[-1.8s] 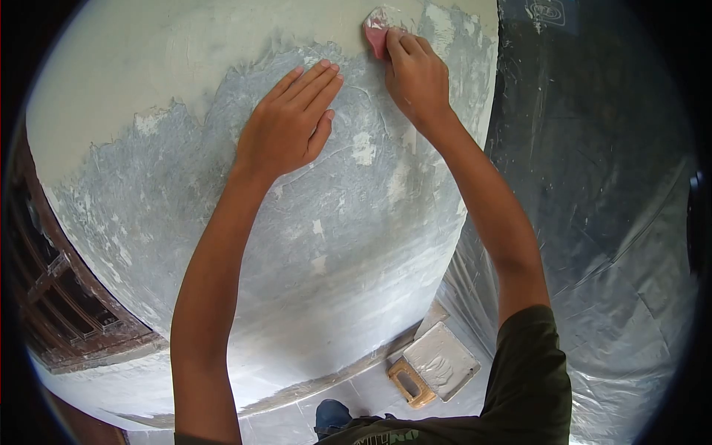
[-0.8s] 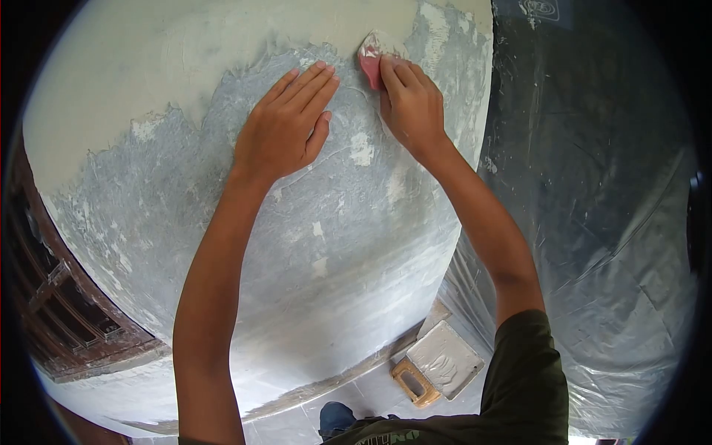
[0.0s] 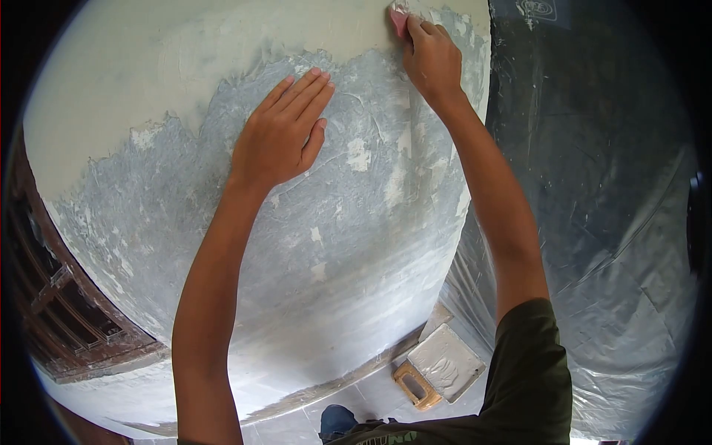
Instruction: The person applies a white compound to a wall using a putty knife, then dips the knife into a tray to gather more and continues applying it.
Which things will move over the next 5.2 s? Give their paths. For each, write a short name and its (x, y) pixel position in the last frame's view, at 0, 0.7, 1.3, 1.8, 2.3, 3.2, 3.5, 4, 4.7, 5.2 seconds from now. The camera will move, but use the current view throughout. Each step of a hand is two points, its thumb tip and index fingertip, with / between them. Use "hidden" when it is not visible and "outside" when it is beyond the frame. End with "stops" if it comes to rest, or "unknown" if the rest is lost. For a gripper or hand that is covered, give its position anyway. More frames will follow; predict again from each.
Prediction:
red plastic putty knife: (400, 18) (366, 52) (378, 13) (379, 21) (387, 39) (379, 39) (394, 9) (399, 17) (438, 265) (457, 331)
right hand: (411, 44)/(409, 28) (383, 75)/(375, 50) (386, 46)/(382, 22) (393, 49)/(389, 29) (400, 64)/(395, 42) (392, 62)/(387, 42) (403, 35)/(398, 14) (408, 42)/(403, 23) (447, 270)/(440, 261) (461, 335)/(458, 328)

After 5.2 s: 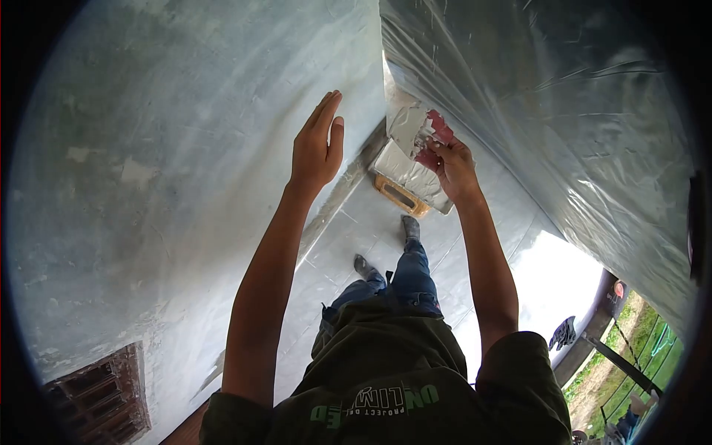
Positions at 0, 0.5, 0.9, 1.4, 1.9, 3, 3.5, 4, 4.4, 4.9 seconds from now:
red plastic putty knife: (422, 135) (430, 167) (420, 172) (407, 180) (405, 152) outside hidden hidden hidden hidden
left hand: (338, 119)/(339, 96) (393, 154)/(391, 144) (387, 173)/(385, 166) (385, 177)/(383, 171) (360, 157)/(358, 148) unknown
right hand: (430, 141)/(423, 130) (438, 169)/(435, 159) (427, 172)/(424, 169) (412, 177)/(403, 172) (412, 151)/(400, 143) unknown

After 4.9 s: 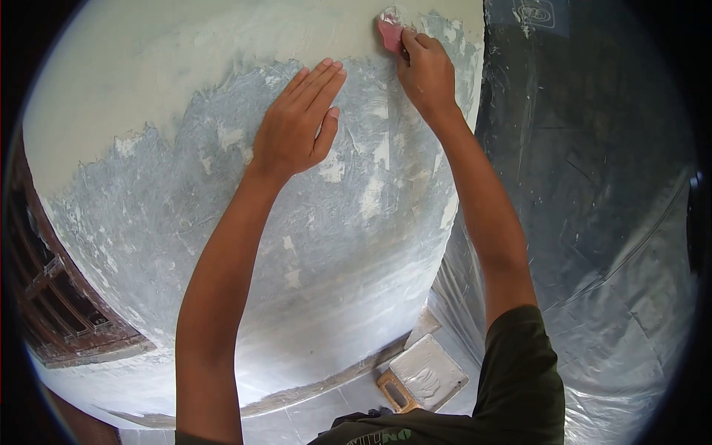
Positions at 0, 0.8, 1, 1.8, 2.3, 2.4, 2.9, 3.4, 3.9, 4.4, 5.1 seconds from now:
red plastic putty knife: (392, 30) (408, 25) (384, 53) (385, 34) (379, 64) (373, 91) (383, 89) (404, 61) (420, 41) (418, 26) (369, 84)
right hand: (407, 56)/(407, 34) (413, 56)/(413, 37) (400, 74)/(398, 50) (399, 63)/(397, 36) (395, 89)/(390, 68) (387, 119)/(381, 95) (398, 107)/(393, 80) (408, 95)/(407, 68) (421, 71)/(424, 46) (421, 58)/(423, 43) (389, 96)/(387, 69)

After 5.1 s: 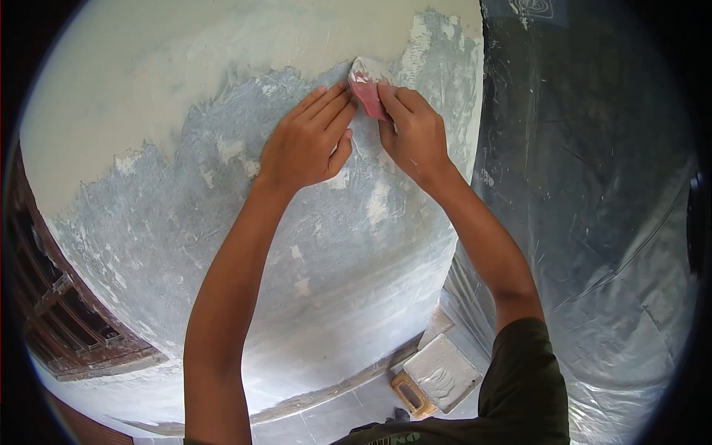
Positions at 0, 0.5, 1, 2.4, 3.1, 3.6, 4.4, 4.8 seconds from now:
red plastic putty knife: (368, 87) (377, 65) (385, 39) (408, 29) (361, 82) (363, 76) (367, 70) (366, 64)
left hand: (341, 127)/(353, 101) (341, 128)/(351, 109) (340, 136)/(348, 121) stops
right hand: (390, 98)/(386, 71) (395, 89)/(389, 62) (398, 70)/(394, 48) (413, 64)/(414, 50) (384, 96)/(378, 73) (388, 93)/(382, 71) (389, 88)/(387, 73) (388, 86)/(383, 67)

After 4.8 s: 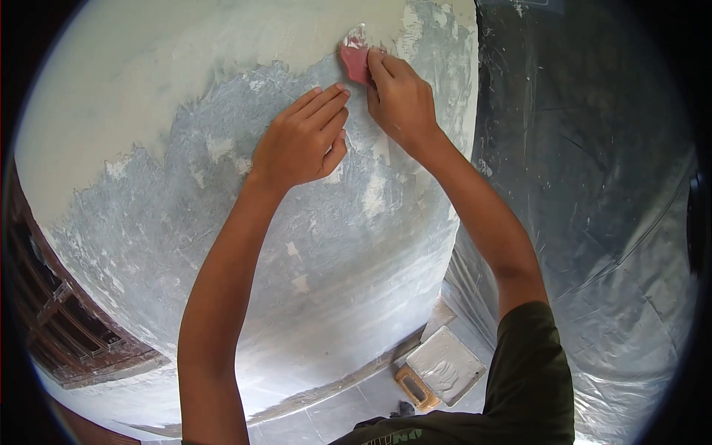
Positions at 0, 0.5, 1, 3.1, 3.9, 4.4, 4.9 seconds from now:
red plastic putty knife: (356, 55) (369, 69) (355, 75) (386, 33) (394, 12) (384, 12) (391, 28)
right hand: (379, 76)/(373, 57) (390, 88)/(384, 65) (379, 90)/(375, 63) (400, 62)/(394, 37) (405, 43)/(404, 27) (404, 42)/(394, 14) (412, 63)/(402, 30)

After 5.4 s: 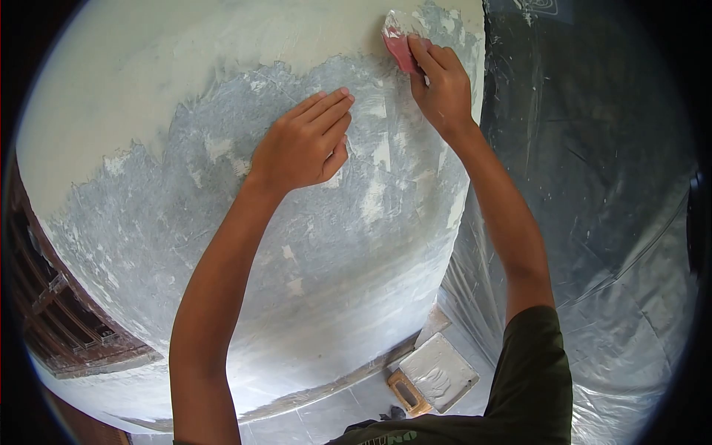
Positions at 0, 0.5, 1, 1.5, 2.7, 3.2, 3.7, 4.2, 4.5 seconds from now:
red plastic putty knife: (402, 39) (401, 31) (402, 32) (397, 36) (392, 14) (376, 23) (379, 38) (420, 241) (462, 293)
left hand: (334, 134)/(345, 117) (333, 134)/(345, 117) (333, 134)/(343, 117) (335, 135)/(344, 118) (301, 157)/(315, 127) (301, 157)/(316, 129) (300, 156)/(316, 129) (334, 194)/(349, 168) (389, 267)/(395, 249)
right hand: (416, 76)/(408, 42) (422, 62)/(413, 33) (423, 63)/(416, 36) (413, 69)/(409, 39) (397, 41)/(400, 29) (385, 53)/(387, 38) (387, 70)/(384, 49) (424, 255)/(416, 244) (465, 303)/(460, 296)

